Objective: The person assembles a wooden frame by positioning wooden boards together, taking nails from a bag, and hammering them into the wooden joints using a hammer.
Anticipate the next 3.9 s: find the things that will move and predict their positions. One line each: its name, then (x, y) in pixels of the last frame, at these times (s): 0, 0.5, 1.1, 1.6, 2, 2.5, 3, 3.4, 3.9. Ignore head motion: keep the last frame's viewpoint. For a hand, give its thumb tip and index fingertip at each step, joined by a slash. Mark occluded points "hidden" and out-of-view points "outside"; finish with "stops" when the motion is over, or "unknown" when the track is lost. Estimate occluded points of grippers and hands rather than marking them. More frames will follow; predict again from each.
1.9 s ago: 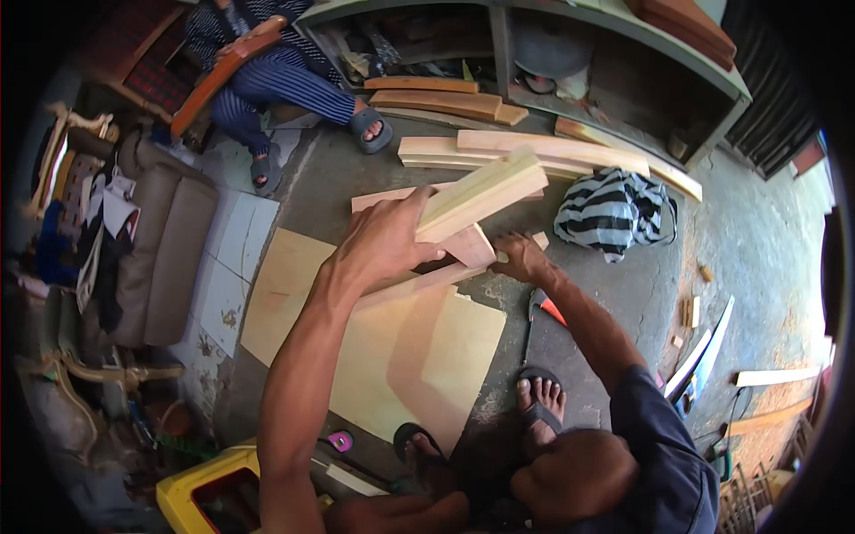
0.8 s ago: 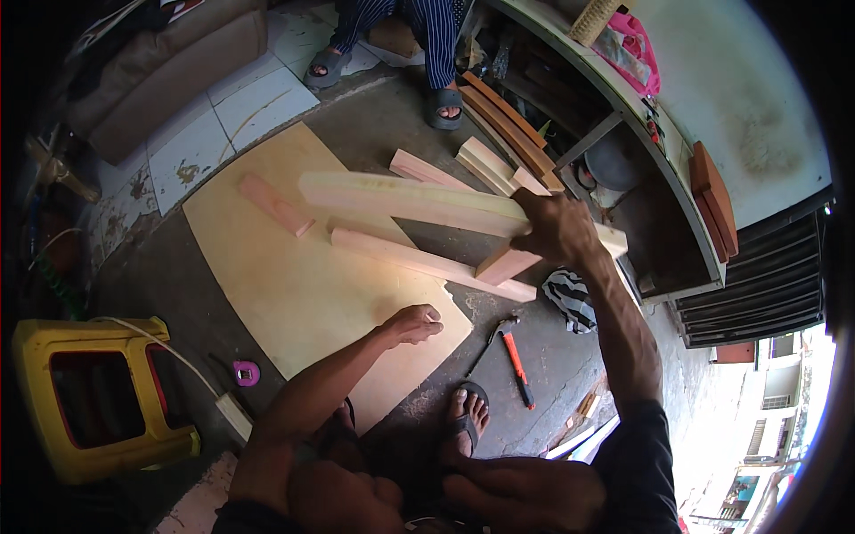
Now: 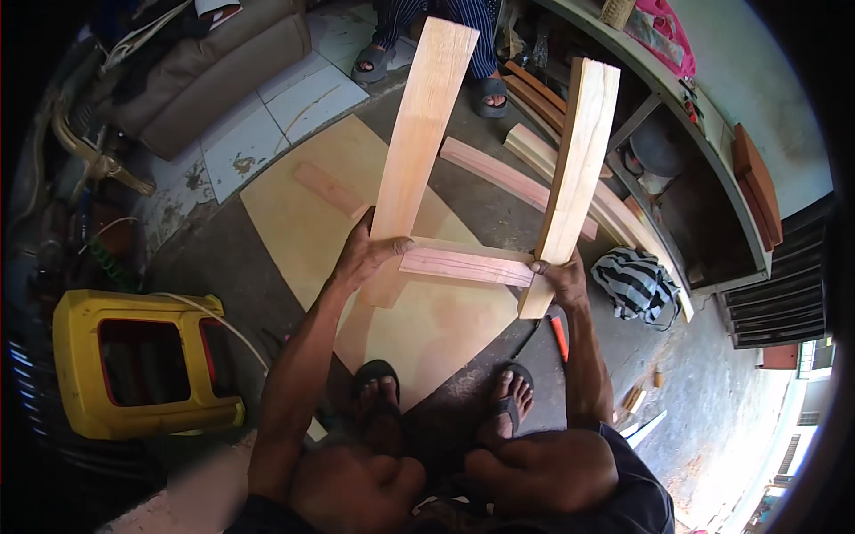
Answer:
H-shaped wooden frame: (465, 263) (466, 259) (454, 262) (446, 238) (458, 249) (466, 247) (477, 253) stops
claw hammer with orange handle: (560, 336) (560, 336) (560, 336) (560, 336) (560, 336) (583, 311) (599, 211) (613, 200) (573, 316)
left hand: (413, 244)/(397, 214) (404, 258)/(392, 231) (396, 265)/(388, 244) (441, 203)/(447, 158) (481, 226)/(498, 181) (431, 232)/(434, 207) (441, 234)/(439, 218) (440, 235)/(442, 218) (441, 238)/(436, 215)
right hand: (532, 265)/(543, 238) (514, 491)/(522, 470) (509, 274)/(513, 257) (474, 281)/(475, 271) (525, 313)/(535, 299) (572, 331)/(574, 336) (584, 251)/(586, 252) (582, 251)/(587, 246) (560, 342)/(561, 351)

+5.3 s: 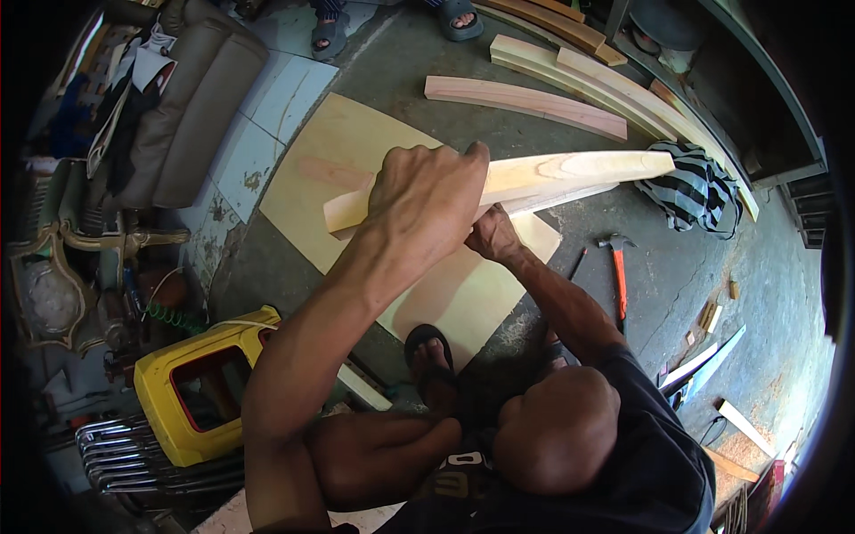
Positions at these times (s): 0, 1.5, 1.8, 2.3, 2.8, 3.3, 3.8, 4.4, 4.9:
H-shaped wooden frame: (497, 195) (437, 208) (433, 213) (424, 220) (431, 223) (453, 216) (454, 208) (449, 214) (425, 205)
claw hammer with orange handle: (620, 278) (743, 153) (747, 145) (527, 177) (513, 209) (603, 303) (609, 327) stops
left hand: (462, 203)/(461, 163) (370, 207)/(388, 182) (370, 219)/(378, 198) (379, 209)/(387, 189) (378, 218)/(394, 192) (399, 218)/(407, 151) (433, 194)/(426, 164) (432, 210)/(427, 174) (360, 237)/(348, 198)
right hand: (450, 235)/(456, 199) (619, 197)/(611, 193) (604, 204)/(606, 189) (581, 213)/(591, 216) (558, 241)/(575, 228) (605, 313)/(609, 320) (536, 238)/(535, 244) (529, 179)/(551, 190) (536, 104)/(578, 86)

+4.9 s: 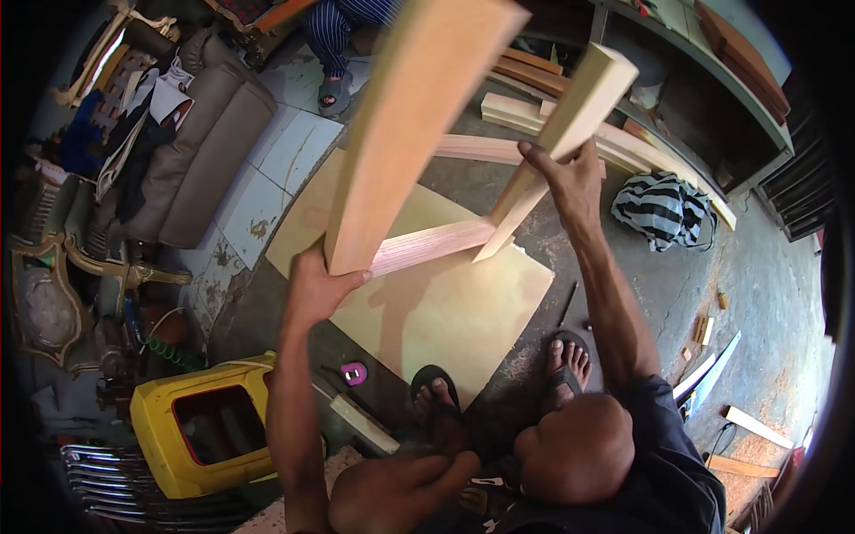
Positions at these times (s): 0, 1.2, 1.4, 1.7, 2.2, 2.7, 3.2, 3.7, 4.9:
H-shaped wooden frame: (430, 243) (465, 236) (464, 238) (465, 236) (466, 238) (476, 242) (466, 249) (460, 291) (463, 315)
left hand: (370, 274)/(358, 239) (412, 266)/(401, 253) (412, 267)/(402, 254) (411, 267)/(397, 253) (413, 270)/(399, 254) (416, 274)/(404, 263) (411, 282)/(399, 270) (404, 318)/(397, 309) (414, 342)/(411, 337)
right hand: (521, 149)/(555, 131) (525, 230)/(521, 212) (526, 232)/(523, 214) (526, 232)/(522, 216) (525, 232)/(519, 216) (526, 243)/(522, 221) (527, 242)/(525, 220) (513, 269)/(512, 259) (508, 287)/(505, 280)

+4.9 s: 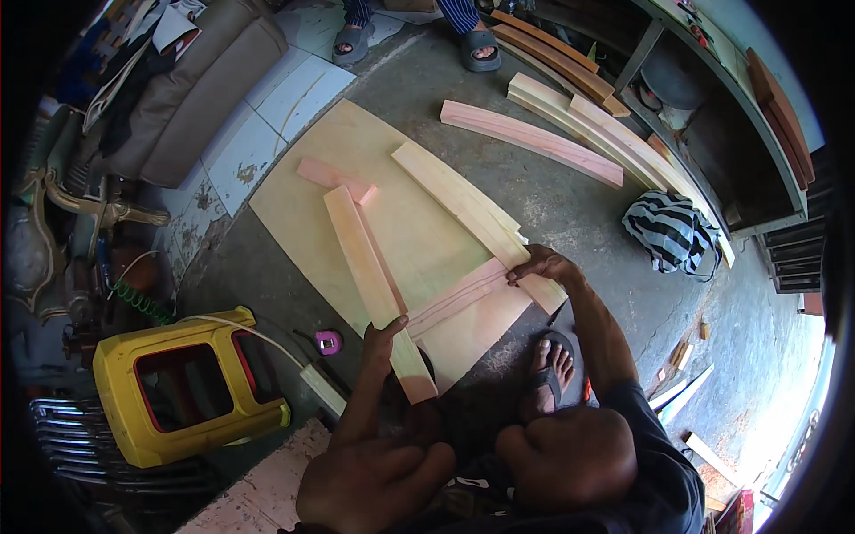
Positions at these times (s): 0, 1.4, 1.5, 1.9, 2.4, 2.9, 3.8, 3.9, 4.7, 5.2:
H-shaped wooden frame: (457, 298) (429, 266) (425, 265) (426, 261) (418, 271) (429, 274) (424, 264) (426, 262) (430, 254) (430, 254)
long pale wooden board: (644, 150) (644, 150) (644, 150) (644, 150) (644, 150) (644, 150) (634, 137) (592, 122) (296, 285) (327, 264)
left hand: (402, 317)/(398, 310) (409, 456)/(412, 433) (411, 469)/(415, 447) (414, 481)/(421, 457) (368, 325)/(358, 305) (376, 301)/(382, 297) (370, 290)/(350, 287) (375, 286)/(362, 285) (369, 280)/(338, 273) (382, 273)/(330, 261)
right hand: (509, 277)/(507, 269) (496, 257)/(492, 231) (495, 255)/(490, 232) (495, 252)/(491, 231) (482, 251)/(477, 220) (455, 238)/(462, 200) (644, 166)/(646, 136) (603, 146)/(605, 115) (412, 353)/(418, 311) (413, 370)/(409, 320)

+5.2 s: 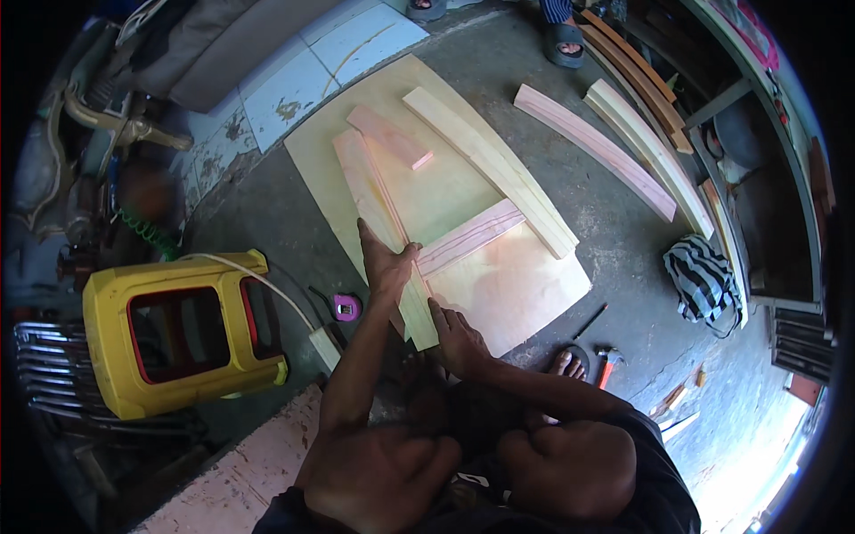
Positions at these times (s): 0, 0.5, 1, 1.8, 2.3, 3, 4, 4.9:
H-shaped wooden frame: (469, 235) (469, 235) (481, 232) (500, 221) (531, 235) stops
short pinkish wooden block: (390, 138) (390, 138) (390, 138) (390, 138) (390, 138) (390, 138) (390, 138) (361, 197)
long pale wooden board: (385, 234) (385, 237) (398, 227) (439, 242) (493, 293) (491, 295) (480, 303) (470, 299)
left hand: (416, 245)/(362, 220) (398, 244)/(356, 216) (402, 234)/(368, 214) (405, 243)/(443, 225) (466, 307)/(480, 279) (466, 314)/(481, 282) (461, 312)/(480, 284) (382, 177)/(355, 156)
right hand: (428, 354)/(435, 301) (440, 344)/(431, 309) (455, 338)/(447, 305) (475, 328)/(491, 290) (560, 331)/(558, 305) (561, 344)/(571, 311) (565, 341)/(570, 333) (575, 335)/(579, 333)

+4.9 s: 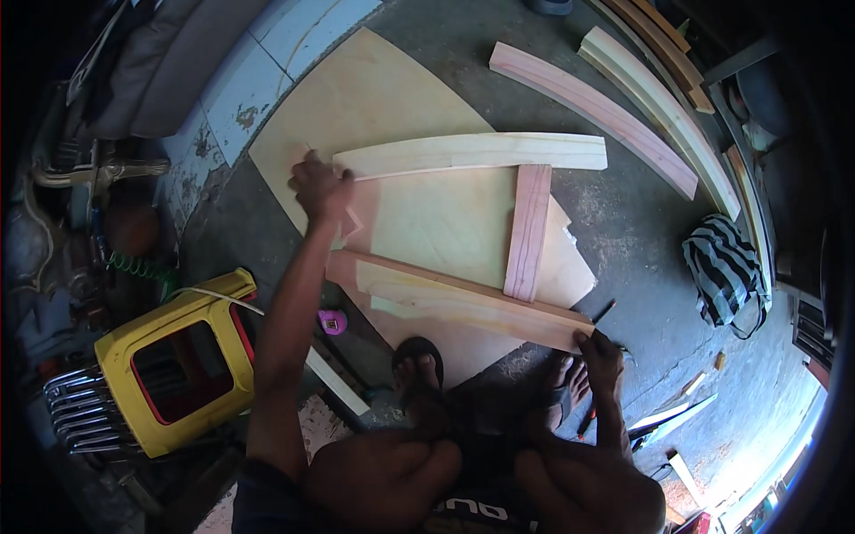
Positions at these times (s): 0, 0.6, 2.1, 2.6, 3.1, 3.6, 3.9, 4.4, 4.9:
short pinkish wooden block: (334, 203) (312, 190) (549, 230) (559, 223) (533, 228) (530, 229) (528, 228) (525, 225) (514, 223)
left hand: (354, 176)/(321, 158) (322, 188)/(289, 170) (502, 326)/(513, 266) (490, 318)/(501, 283) (491, 320)/(497, 283) (494, 325)/(498, 284) (492, 324)/(497, 284) (486, 324)/(513, 282) (474, 321)/(500, 283)
right hand: (581, 336)/(587, 329) (622, 319)/(632, 302) (550, 219)/(562, 193) (566, 211)/(574, 191) (543, 218)/(551, 205) (538, 238)/(548, 225) (534, 252)/(543, 238) (613, 295)/(612, 281) (547, 334)/(555, 303)

